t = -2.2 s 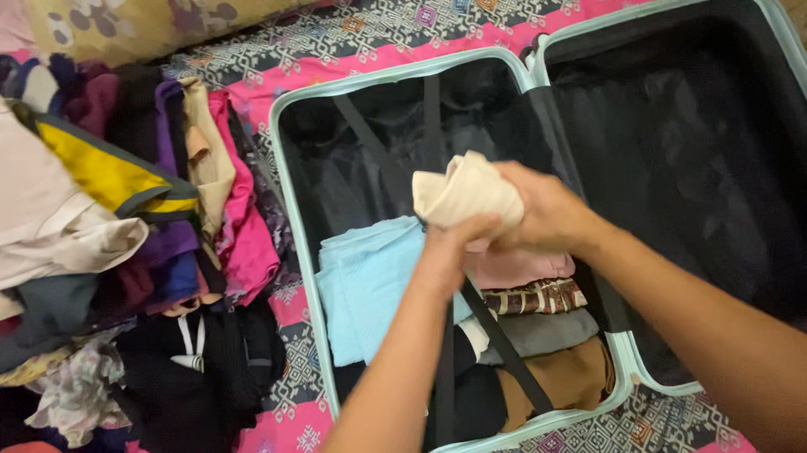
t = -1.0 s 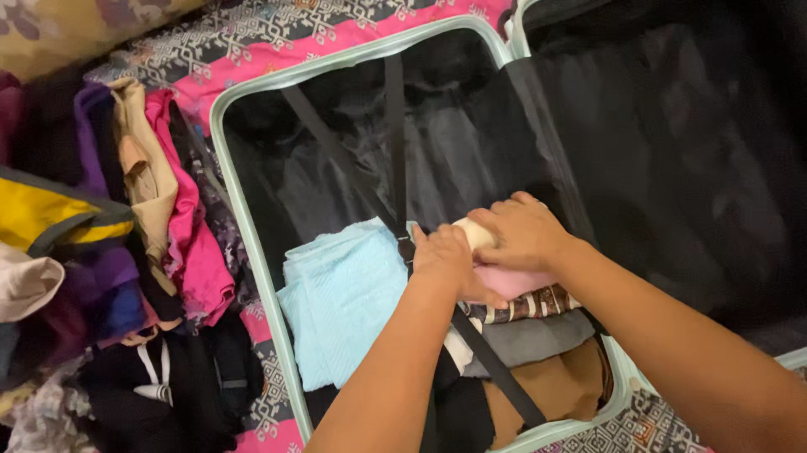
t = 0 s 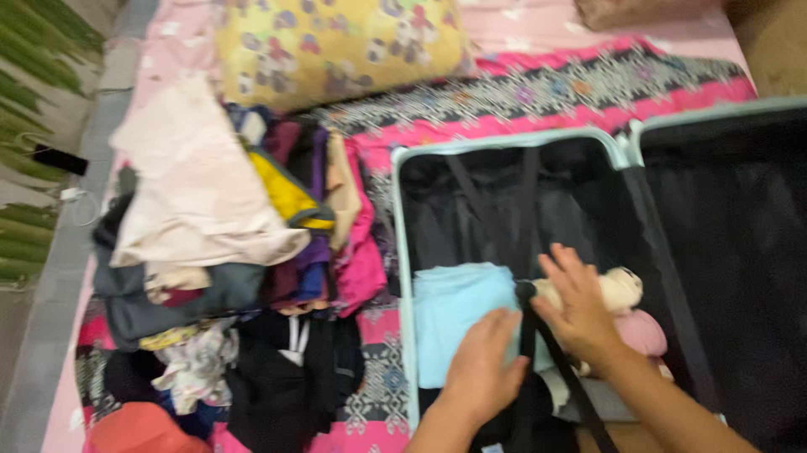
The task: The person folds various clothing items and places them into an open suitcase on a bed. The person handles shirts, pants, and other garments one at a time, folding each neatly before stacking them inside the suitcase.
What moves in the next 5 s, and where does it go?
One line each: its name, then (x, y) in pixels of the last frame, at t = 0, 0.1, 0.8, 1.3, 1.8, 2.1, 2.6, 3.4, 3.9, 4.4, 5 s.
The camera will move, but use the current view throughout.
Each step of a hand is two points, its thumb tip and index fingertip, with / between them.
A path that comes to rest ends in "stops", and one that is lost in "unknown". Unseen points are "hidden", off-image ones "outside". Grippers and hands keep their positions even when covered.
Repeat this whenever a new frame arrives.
pale pink T-shirt: (195, 182) (195, 182) (181, 175) (159, 195) (150, 203) (216, 246) (433, 345) (539, 295) (498, 298) (497, 298) (489, 300)
left hand: (521, 362)/(511, 314) (466, 346)/(449, 303) (260, 292)/(250, 265) (169, 200)/(194, 192) (207, 226)/(220, 206) (273, 309)/(309, 278) (430, 265)/(444, 255) (481, 234)/(508, 234) (449, 303)/(438, 289) (466, 281)/(445, 287) (481, 406)/(468, 352)
right hand: (535, 300)/(543, 257) (480, 293)/(488, 249) (252, 217)/(250, 176) (265, 305)/(229, 257) (289, 289)/(302, 212) (338, 291)/(351, 172) (481, 334)/(464, 315) (552, 334)/(536, 304) (545, 371)/(527, 357) (542, 341)/(558, 324) (534, 424)/(526, 363)

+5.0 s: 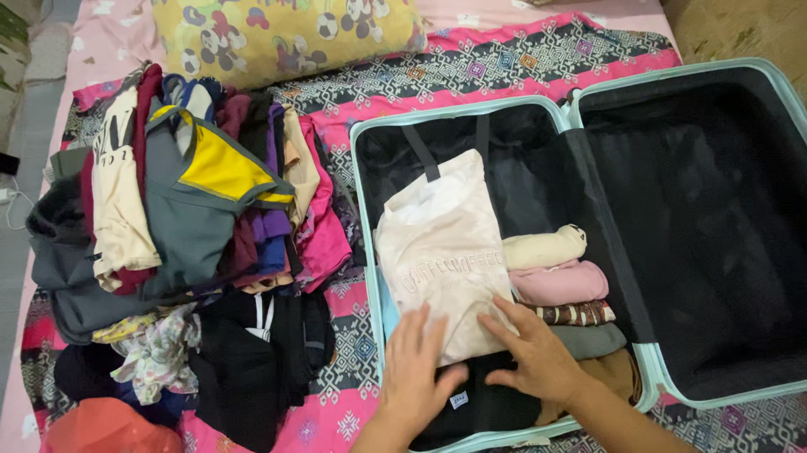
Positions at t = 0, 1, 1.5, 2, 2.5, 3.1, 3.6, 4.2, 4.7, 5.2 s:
pale pink T-shirt: (444, 258) (449, 273) (449, 272) (456, 265) (443, 274) (463, 271) (452, 277) (474, 292) (558, 194) (528, 232)
left hand: (444, 359)/(428, 310) (416, 310)/(416, 319) (439, 324)/(420, 291) (425, 264)/(418, 280) (417, 320)/(425, 278) (423, 302)/(419, 280) (436, 322)/(414, 267) (457, 327)/(445, 289) (522, 212)/(526, 189) (527, 240)/(499, 221)
right hand: (493, 370)/(481, 315) (460, 364)/(454, 308) (453, 321)/(439, 299) (436, 334)/(431, 272) (433, 298)/(440, 287) (432, 284)/(434, 269) (430, 260)/(432, 255) (487, 299)/(467, 267) (569, 204)/(557, 176) (544, 235)/(524, 220)

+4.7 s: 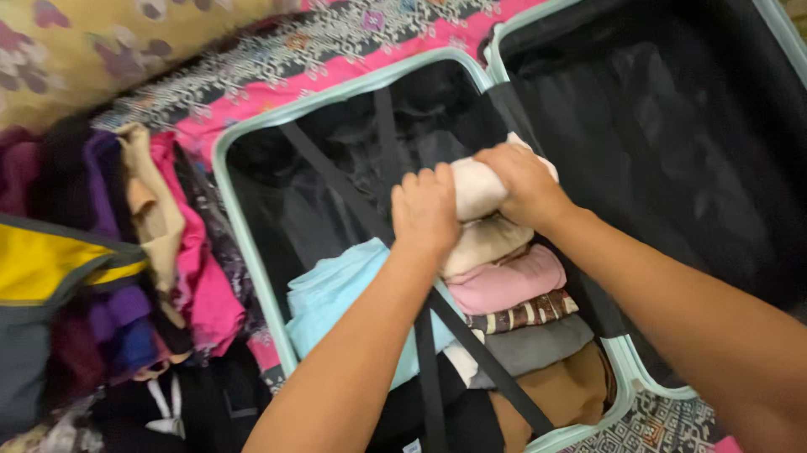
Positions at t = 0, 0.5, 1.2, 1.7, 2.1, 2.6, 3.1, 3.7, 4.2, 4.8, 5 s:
pale pink T-shirt: (482, 185) (462, 224) (448, 218) (471, 215) stops
cream T-shirt with black print: outside outside outside outside outside outside outside outside (194, 189) (318, 261) (331, 280)
left hand: (443, 213)/(441, 185) (459, 240)/(428, 215) (459, 258)/(452, 220) (119, 345)/(77, 315) outside outside outside outside (151, 134)/(144, 62) (312, 335)/(316, 307) (318, 385)/(320, 350)
right hand: (497, 195)/(475, 165) (479, 226)/(456, 209) (470, 214)/(464, 187) (126, 314)/(112, 283) outside outside (47, 253)/(58, 250) outside (229, 143)/(231, 88) (377, 327)/(372, 310) (390, 357)/(379, 348)

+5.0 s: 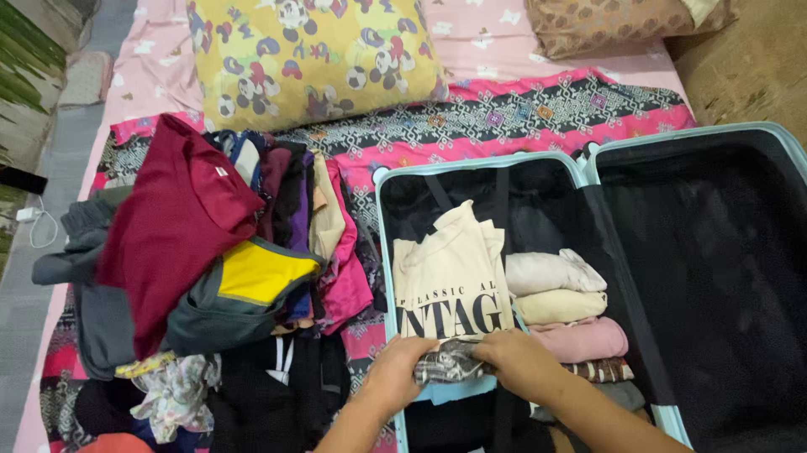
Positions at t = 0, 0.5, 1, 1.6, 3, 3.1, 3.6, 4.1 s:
cream T-shirt with black print: (451, 296) (458, 314) (459, 307) (466, 312) (459, 313) (459, 319) (458, 340) (461, 334)
left hand: (430, 373)/(436, 346) (438, 362)/(426, 360) (431, 344)/(423, 349) (459, 353)/(452, 346) (465, 343)/(446, 326) (463, 337)/(448, 321) (453, 397)/(447, 329) (449, 354)/(442, 317)
right hand: (487, 368)/(478, 359) (485, 359)/(492, 356) (479, 378)/(468, 342) (473, 368)/(468, 353) (473, 351)/(471, 324) (481, 366)/(471, 319) (474, 374)/(469, 338) (478, 374)/(460, 311)

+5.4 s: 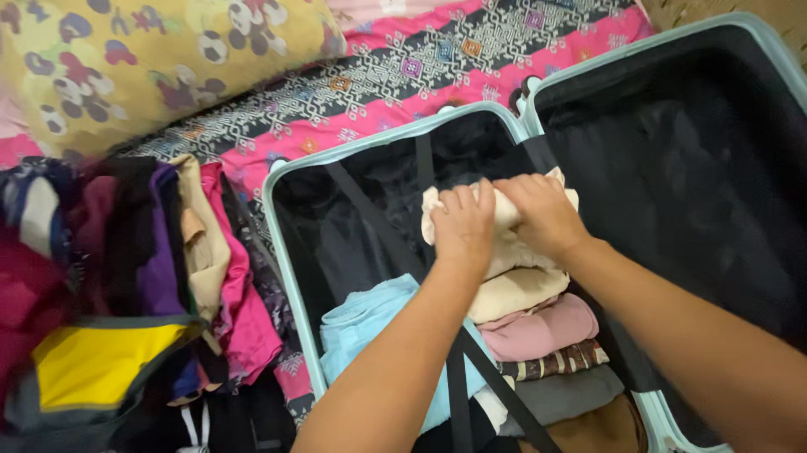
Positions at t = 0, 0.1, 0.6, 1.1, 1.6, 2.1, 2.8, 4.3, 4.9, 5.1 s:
cream T-shirt with black print: (502, 208) (492, 201) (466, 178) (467, 219) (472, 229) (462, 224) (426, 259) stops
maroon T-shirt: (25, 302) (25, 302) (25, 302) (25, 302) (25, 302) (25, 302) (25, 302) outside outside outside
left hand: (478, 220)/(478, 185) (469, 217)/(469, 186) (448, 204)/(441, 181) (514, 268)/(469, 206) (514, 295)/(466, 209) (500, 304)/(471, 238) (48, 406)/outside outside outside outside
right hand: (512, 220)/(493, 187) (502, 217)/(489, 182) (477, 180)/(460, 164) (482, 217)/(469, 203) (481, 220)/(476, 202) (477, 237)/(479, 205) (81, 374)/(35, 339) (56, 452)/outside (38, 392)/(45, 356) (26, 379)/(12, 329)

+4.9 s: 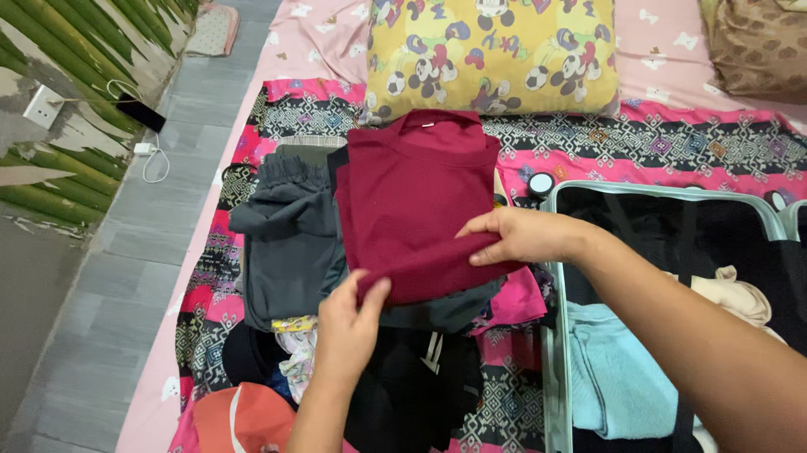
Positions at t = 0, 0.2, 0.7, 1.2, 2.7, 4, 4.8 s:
maroon T-shirt: (422, 208) (422, 211) (420, 200) (415, 197) (401, 181) (525, 268) (782, 270)
left hand: (385, 284)/(374, 273) (375, 252)/(370, 247) (388, 266)/(361, 234) (400, 220)/(393, 225) (380, 209)/(360, 197) (516, 276)/(513, 247) (726, 326)/(693, 282)
right hand: (471, 265)/(455, 244) (465, 253)/(462, 217) (432, 278)/(418, 244) (424, 255)/(422, 219) (413, 226)/(407, 169) (552, 316)/(540, 228) (774, 310)/(794, 264)

